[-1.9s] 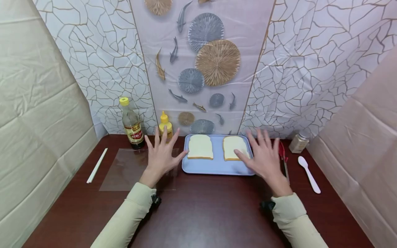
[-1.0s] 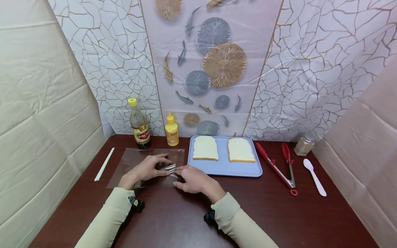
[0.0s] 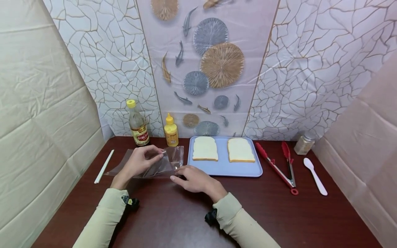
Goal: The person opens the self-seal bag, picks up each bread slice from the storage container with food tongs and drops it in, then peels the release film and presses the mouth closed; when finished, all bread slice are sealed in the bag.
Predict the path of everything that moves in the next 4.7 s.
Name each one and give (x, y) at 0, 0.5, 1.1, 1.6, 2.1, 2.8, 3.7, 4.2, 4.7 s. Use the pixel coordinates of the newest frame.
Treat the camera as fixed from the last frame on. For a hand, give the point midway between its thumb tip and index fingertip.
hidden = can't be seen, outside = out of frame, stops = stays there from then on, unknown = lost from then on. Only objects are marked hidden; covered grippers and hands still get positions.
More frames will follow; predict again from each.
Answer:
red-tipped metal tongs: (282, 167) (282, 167) (282, 167) (283, 167) (282, 167) (249, 169) (254, 173) (255, 172) (257, 170)
right hand: (177, 176) (201, 162) (283, 158) (290, 168) (285, 171) (256, 171) (261, 174) (260, 173) (262, 171)

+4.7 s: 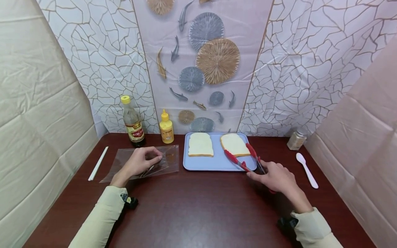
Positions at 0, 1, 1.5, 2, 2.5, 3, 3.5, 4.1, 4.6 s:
white bread slice: (234, 145) (229, 144) (228, 144) (228, 143) (205, 142) (188, 156) (178, 161) (166, 161) (164, 161)
red-tipped metal tongs: (252, 165) (249, 163) (247, 161) (250, 158) (235, 156) (219, 162) (210, 165) (195, 162) (196, 162)
right hand: (257, 166) (255, 164) (251, 163) (255, 159) (242, 156) (225, 162) (218, 165) (202, 162) (202, 162)

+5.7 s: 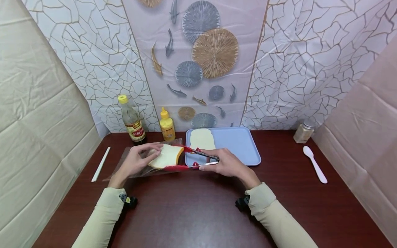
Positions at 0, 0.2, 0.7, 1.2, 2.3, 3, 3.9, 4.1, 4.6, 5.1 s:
white bread slice: (165, 156) (163, 163) (163, 161) (156, 161) stops
red-tipped metal tongs: (197, 158) (194, 163) (192, 163) (184, 163) stops
left hand: (165, 152) (166, 153) (167, 154) (168, 155) (168, 156) (171, 154) (173, 156) (173, 155) (174, 157) (172, 154)
right hand: (203, 159) (201, 162) (198, 162) (190, 162) stops

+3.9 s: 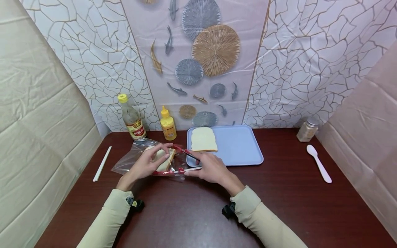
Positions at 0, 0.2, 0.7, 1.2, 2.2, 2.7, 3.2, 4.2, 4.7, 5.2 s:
red-tipped metal tongs: (184, 163) (183, 163) (183, 164) (183, 161) (182, 163) (187, 164) (208, 157) (227, 153) (234, 155) (237, 153)
left hand: (173, 155) (174, 155) (175, 157) (173, 154) (172, 155) (170, 152) stops
right hand: (190, 161) (190, 161) (191, 163) (189, 161) (190, 162) (197, 163) (214, 158) (234, 154) (241, 156) (244, 155)

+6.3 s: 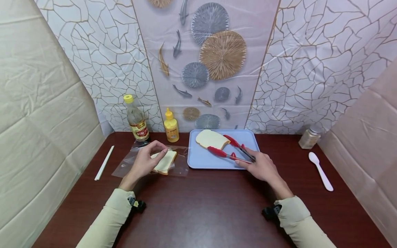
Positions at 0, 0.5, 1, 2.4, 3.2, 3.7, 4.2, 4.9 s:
white bread slice: (212, 141) (200, 150) (193, 164) (178, 159) (170, 156) (163, 159) stops
red-tipped metal tongs: (238, 152) (235, 156) (228, 164) (210, 161) (201, 160) (193, 161) (185, 161) (190, 161)
right hand: (244, 153) (243, 157) (236, 165) (218, 162) (208, 160) (200, 162) (193, 161) (196, 162)

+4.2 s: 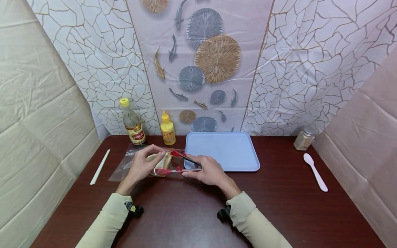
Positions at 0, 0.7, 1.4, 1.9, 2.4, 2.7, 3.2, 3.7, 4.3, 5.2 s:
white bread slice: (156, 161) (157, 162) (157, 162) (157, 163) (155, 164) (154, 165) (156, 164) (156, 165) (152, 163) (147, 163)
red-tipped metal tongs: (182, 163) (186, 164) (192, 165) (195, 165) (194, 164) (197, 163) (240, 160) (288, 157) (284, 158) (281, 163)
left hand: (169, 153) (170, 154) (170, 154) (170, 155) (171, 155) (170, 154) (172, 157) (173, 159) (169, 157) (179, 144)
right hand: (189, 163) (193, 164) (199, 166) (202, 167) (201, 167) (204, 166) (246, 163) (291, 160) (290, 164) (210, 146)

